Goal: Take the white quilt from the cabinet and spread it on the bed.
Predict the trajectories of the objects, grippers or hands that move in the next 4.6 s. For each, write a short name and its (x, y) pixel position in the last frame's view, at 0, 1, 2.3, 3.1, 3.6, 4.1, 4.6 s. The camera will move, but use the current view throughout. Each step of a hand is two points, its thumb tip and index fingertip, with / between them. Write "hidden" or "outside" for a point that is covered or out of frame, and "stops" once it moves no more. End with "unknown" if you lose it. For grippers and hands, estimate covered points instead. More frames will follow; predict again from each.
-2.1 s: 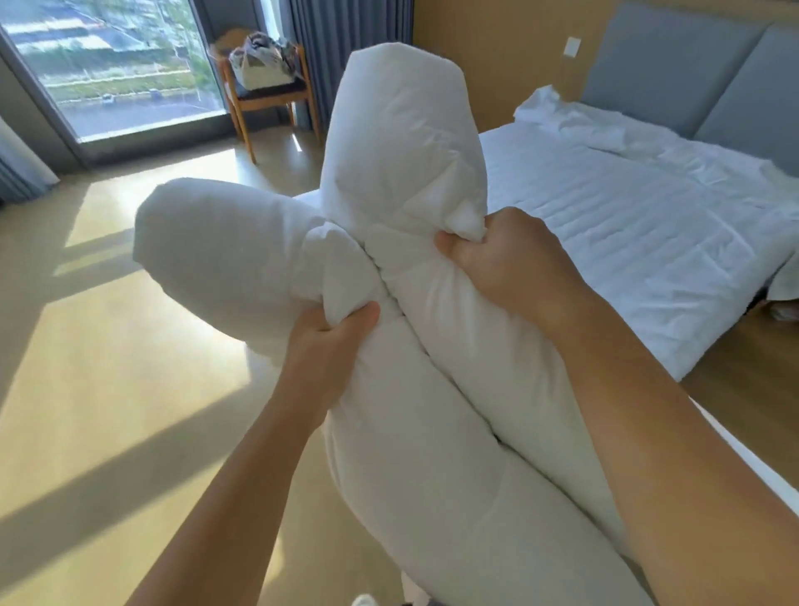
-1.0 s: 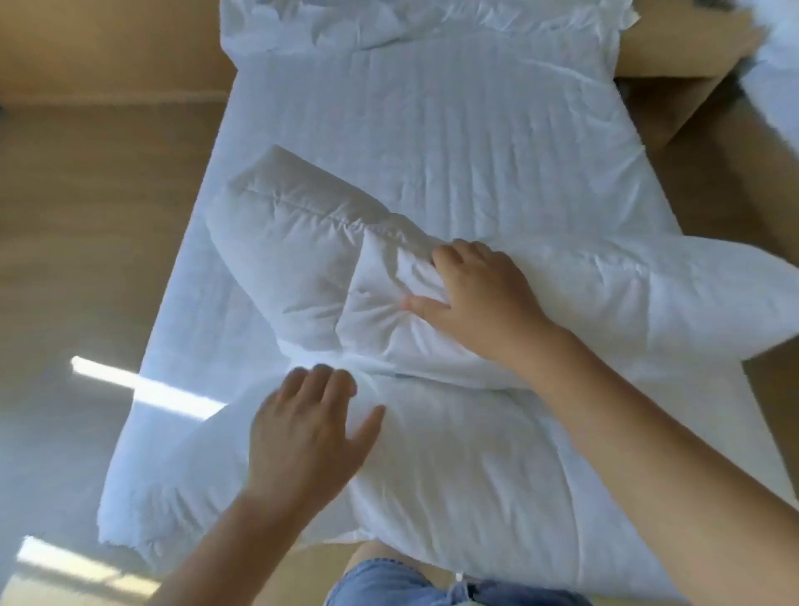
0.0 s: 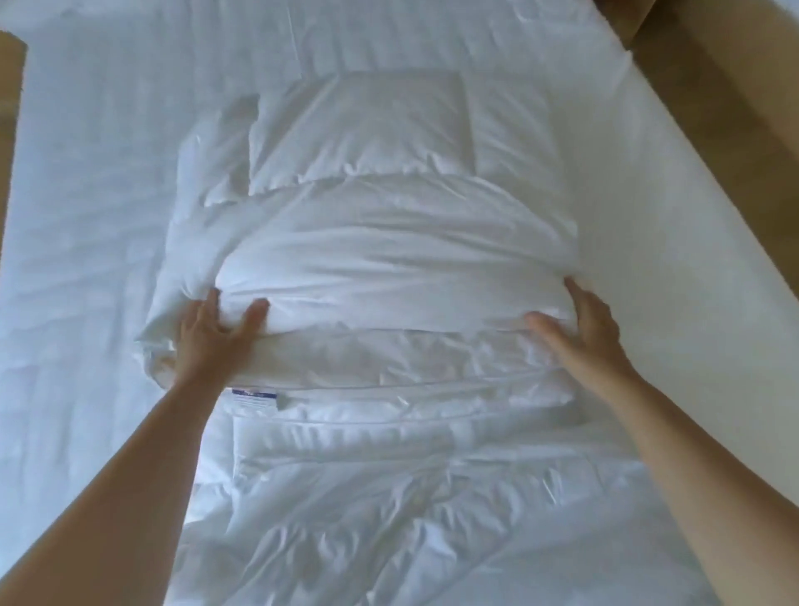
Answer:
white quilt: (387, 344) (391, 330) (375, 426) outside (377, 420) stops
left hand: (263, 299)/(216, 291) (215, 320)/(212, 329) outside outside outside outside outside
right hand: (530, 314)/(563, 284) (513, 250)/(530, 262) outside outside outside outside outside

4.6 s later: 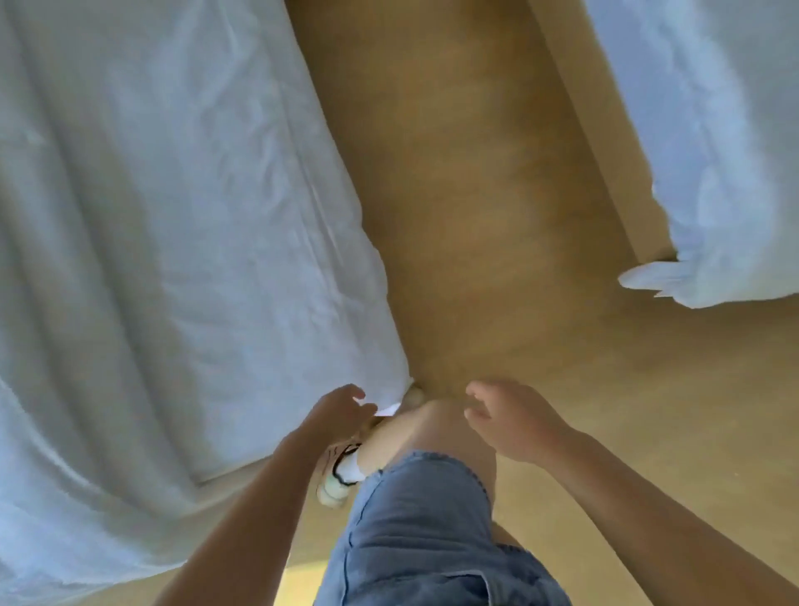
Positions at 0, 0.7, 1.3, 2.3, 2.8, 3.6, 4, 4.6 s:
white quilt: (44, 425) (44, 425) (44, 425) outside outside outside outside outside
left hand: (377, 406)/(363, 399) (508, 125)/(499, 144) outside outside outside outside outside outside
right hand: (467, 401)/(471, 395) (582, 74)/(572, 90) outside outside outside outside outside outside

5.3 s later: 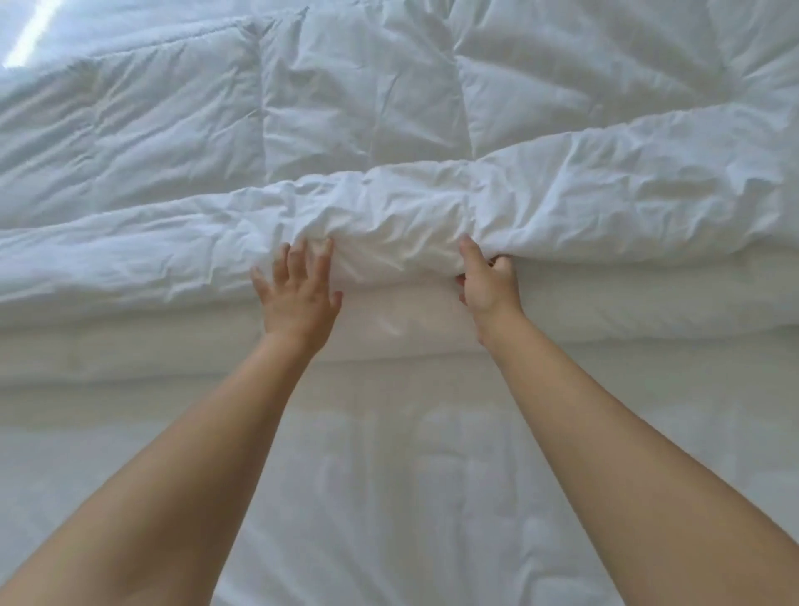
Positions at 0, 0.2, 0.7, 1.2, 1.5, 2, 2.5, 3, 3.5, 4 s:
white quilt: (387, 200) (364, 203) (208, 297) (208, 297) (208, 297) (208, 297) (208, 297) (208, 297) (166, 266) (183, 107)
left hand: (339, 289)/(322, 233) (297, 282)/(277, 227) outside outside outside outside outside outside outside outside
right hand: (461, 235)/(471, 248) (410, 221)/(436, 239) outside outside outside outside outside outside outside outside

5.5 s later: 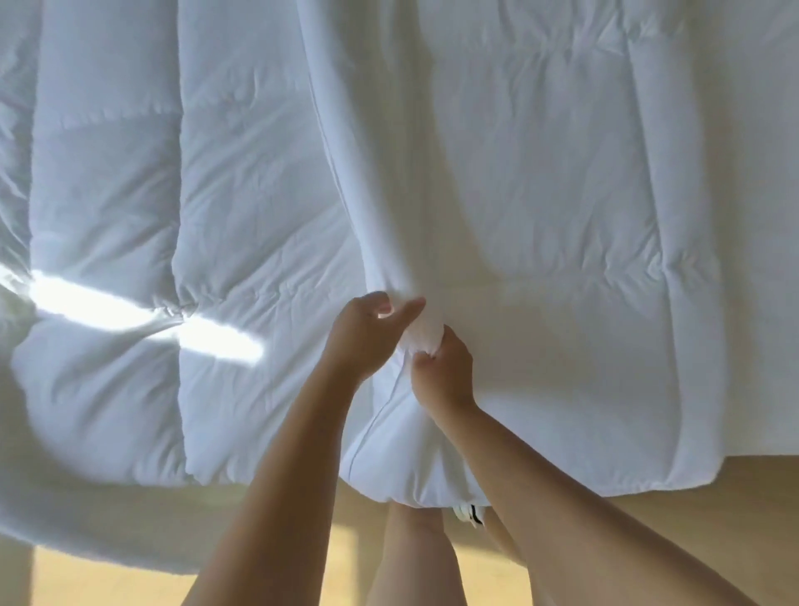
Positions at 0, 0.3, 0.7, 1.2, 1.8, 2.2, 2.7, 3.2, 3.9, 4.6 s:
white quilt: (362, 187) (464, 152) outside outside outside outside outside outside outside outside
left hand: (419, 295)/(405, 304) (517, 239)/(488, 234) unknown
right hand: (423, 353)/(419, 333) (527, 331)/(526, 325) outside outside outside outside outside outside outside outside

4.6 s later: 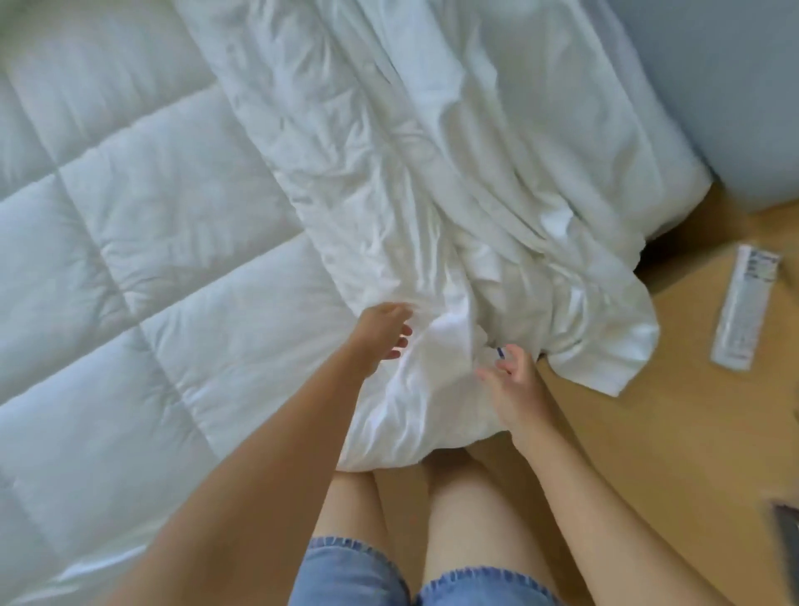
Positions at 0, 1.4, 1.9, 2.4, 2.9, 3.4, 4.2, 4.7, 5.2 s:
white quilt: (187, 287) outside outside (130, 76) (184, 160) outside (130, 99) stops
white duvet cover: (524, 162) (524, 162) (524, 162) (524, 162) (524, 162) (524, 162) (478, 87) (455, 57) (439, 85)
left hand: (410, 311)/(417, 312) outside outside (315, 79)/(271, 50) (396, 276)/(398, 239) (181, 278)/(175, 289) (452, 141)/(441, 149) (496, 77)/(484, 109) (374, 139)/(336, 168)
right hand: (477, 363)/(498, 338) outside outside (275, 59)/(285, 8) (388, 280)/(407, 246) (220, 347)/(255, 348) (518, 123)/(512, 140) (618, 76)/(600, 92) (354, 217)/(361, 224)

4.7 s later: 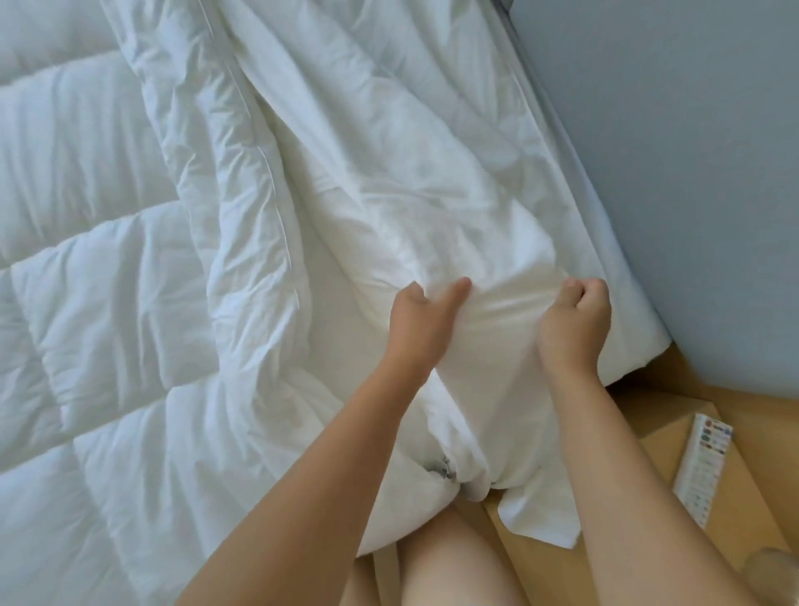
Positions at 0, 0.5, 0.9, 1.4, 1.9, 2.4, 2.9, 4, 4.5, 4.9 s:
white duvet cover: (437, 187) (412, 219) (404, 207) (426, 166) (420, 136) (425, 154) (426, 141) (285, 241) (339, 212) (370, 231)
left hand: (461, 274)/(450, 290) (332, 325)/(295, 328) (313, 357)/(309, 340) (397, 266)/(373, 253) (452, 192)/(437, 238) (396, 247)/(371, 260) (395, 194)/(416, 221) (299, 477)/(330, 481) (369, 460)/(393, 456) (447, 457)/(452, 448)
right hand: (582, 282)/(564, 291) (297, 424)/(300, 443) (311, 308)/(339, 289) (492, 192)/(483, 217) (449, 209)/(425, 237) (524, 203)/(521, 207) (458, 280)/(456, 295) (333, 460)/(309, 483) (400, 436)/(412, 376) (471, 440)/(439, 452)

